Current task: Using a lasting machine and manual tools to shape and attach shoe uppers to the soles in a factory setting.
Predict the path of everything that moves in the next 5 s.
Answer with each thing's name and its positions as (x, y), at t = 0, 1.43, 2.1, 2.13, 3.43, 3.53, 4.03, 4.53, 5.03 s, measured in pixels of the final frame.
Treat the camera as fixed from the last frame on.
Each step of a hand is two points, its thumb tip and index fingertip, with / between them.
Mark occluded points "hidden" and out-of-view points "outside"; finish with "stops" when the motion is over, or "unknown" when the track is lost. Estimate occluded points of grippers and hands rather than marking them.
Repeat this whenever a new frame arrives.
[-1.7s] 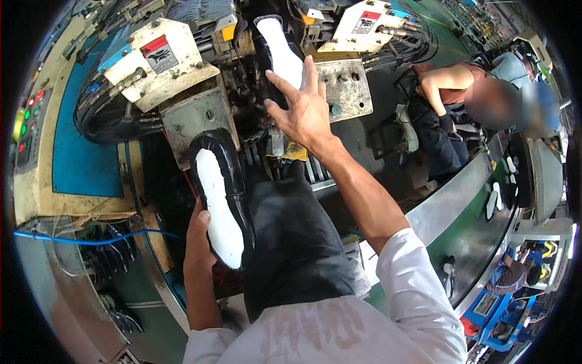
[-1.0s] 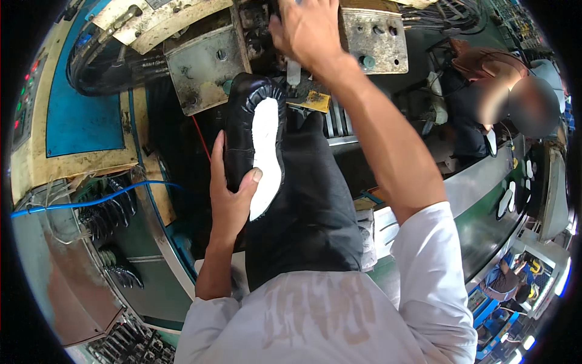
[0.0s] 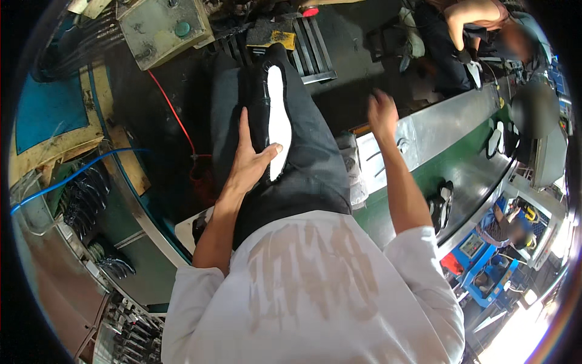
black leather shoe with white insole: (272, 120) (276, 129) (276, 128) (276, 129) (274, 127) (275, 128) (354, 144) (362, 155) (359, 152)
metal lasting pliers: (386, 157) (288, 90) (311, 79) (311, 72) (293, 83) (303, 87) (396, 150) (389, 161) (403, 169)
left hand: (279, 147)/(248, 109) (274, 95)/(253, 68) (270, 80)/(257, 68) (271, 82)/(257, 69) (273, 144)/(245, 116) (273, 148)/(245, 125) (337, 148)/(350, 117) (360, 155)/(365, 132) (355, 150)/(357, 131)
right hand: (370, 97)/(376, 90) (294, 104)/(309, 112) (310, 97)/(318, 96) (310, 93)/(317, 93) (298, 101)/(314, 105) (306, 104)/(317, 113) (400, 165)/(385, 170) (398, 172)/(383, 180) (412, 166)/(392, 169)

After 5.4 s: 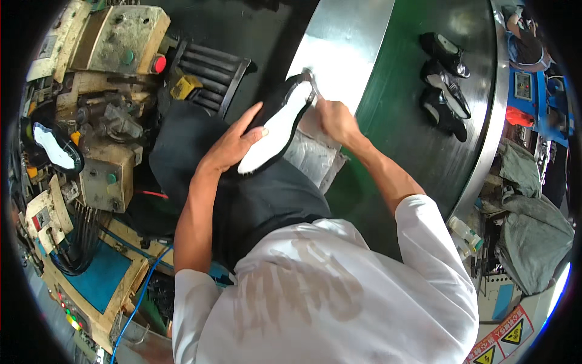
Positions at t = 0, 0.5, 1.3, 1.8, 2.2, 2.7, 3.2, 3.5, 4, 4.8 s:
black leather shoe with white insole: (276, 125) (276, 126) (272, 126) (270, 125) (210, 175) (208, 186) (208, 188) (210, 189) (207, 189) (179, 250)
metal lasting pliers: (315, 88) (319, 65) (312, 88) (331, 75) (257, 107) (191, 98) (205, 131) (196, 139) (188, 123) (211, 135)
left hand: (265, 132)/(260, 107) (264, 131)/(259, 106) (263, 129)/(261, 108) (258, 137)/(250, 110) (224, 202)/(192, 178) (219, 206)/(189, 188) (217, 203)/(188, 190) (219, 204)/(190, 190) (214, 208)/(192, 189) (199, 256)/(181, 262)
right hand: (326, 89)/(324, 111) (325, 86)/(329, 96) (318, 97)/(324, 91) (325, 95)/(333, 104) (273, 128)/(279, 116) (214, 135)/(214, 121) (230, 138)/(222, 126) (216, 137)/(211, 127) (210, 130)/(204, 119) (228, 148)/(217, 140)

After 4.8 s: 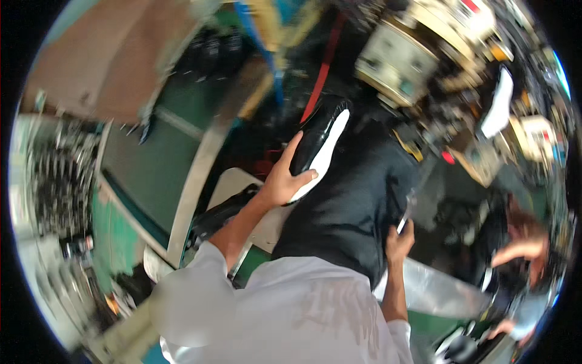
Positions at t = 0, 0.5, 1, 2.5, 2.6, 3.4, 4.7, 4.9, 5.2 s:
black leather shoe with white insole: (320, 147) (167, 122) (152, 118) hidden hidden hidden hidden hidden hidden
metal lasting pliers: (406, 215) (424, 212) (450, 222) (400, 284) stops
black shoe upper on green last: hidden hidden hidden (350, 341) (348, 342) (352, 335) (400, 229) (401, 225) (407, 202)
left hand: (310, 174)/(295, 134) (181, 142)/(174, 120) (162, 136)/(163, 114) (303, 130)/(306, 126) (310, 131)/(312, 128) (404, 254)/(407, 254) (425, 187)/(429, 184) (419, 183)/(429, 181) (412, 218)/(444, 173)
right hand: (394, 227)/(401, 218) (413, 221)/(415, 217) (437, 226)/(438, 226) (339, 346)/(342, 353) (333, 347)/(336, 354) (326, 324)/(327, 326) (406, 212)/(429, 205) (372, 236)/(400, 229) (378, 229)/(426, 220)

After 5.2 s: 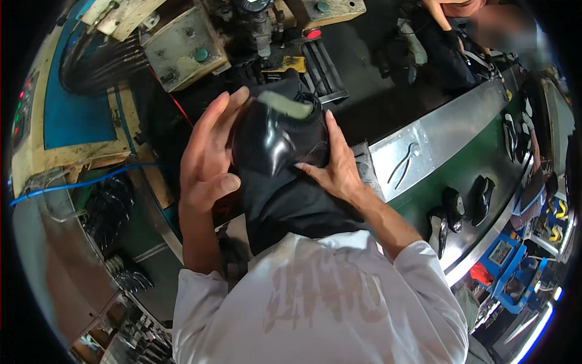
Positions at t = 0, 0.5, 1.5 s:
black shoe upper on green last: (280, 132) (275, 160) (259, 141)
left hand: (259, 164)/(239, 93) (270, 184)/(258, 140) (225, 119)/(229, 107)
right hand: (302, 169)/(327, 114) (301, 172)/(308, 135) (307, 179)/(272, 171)

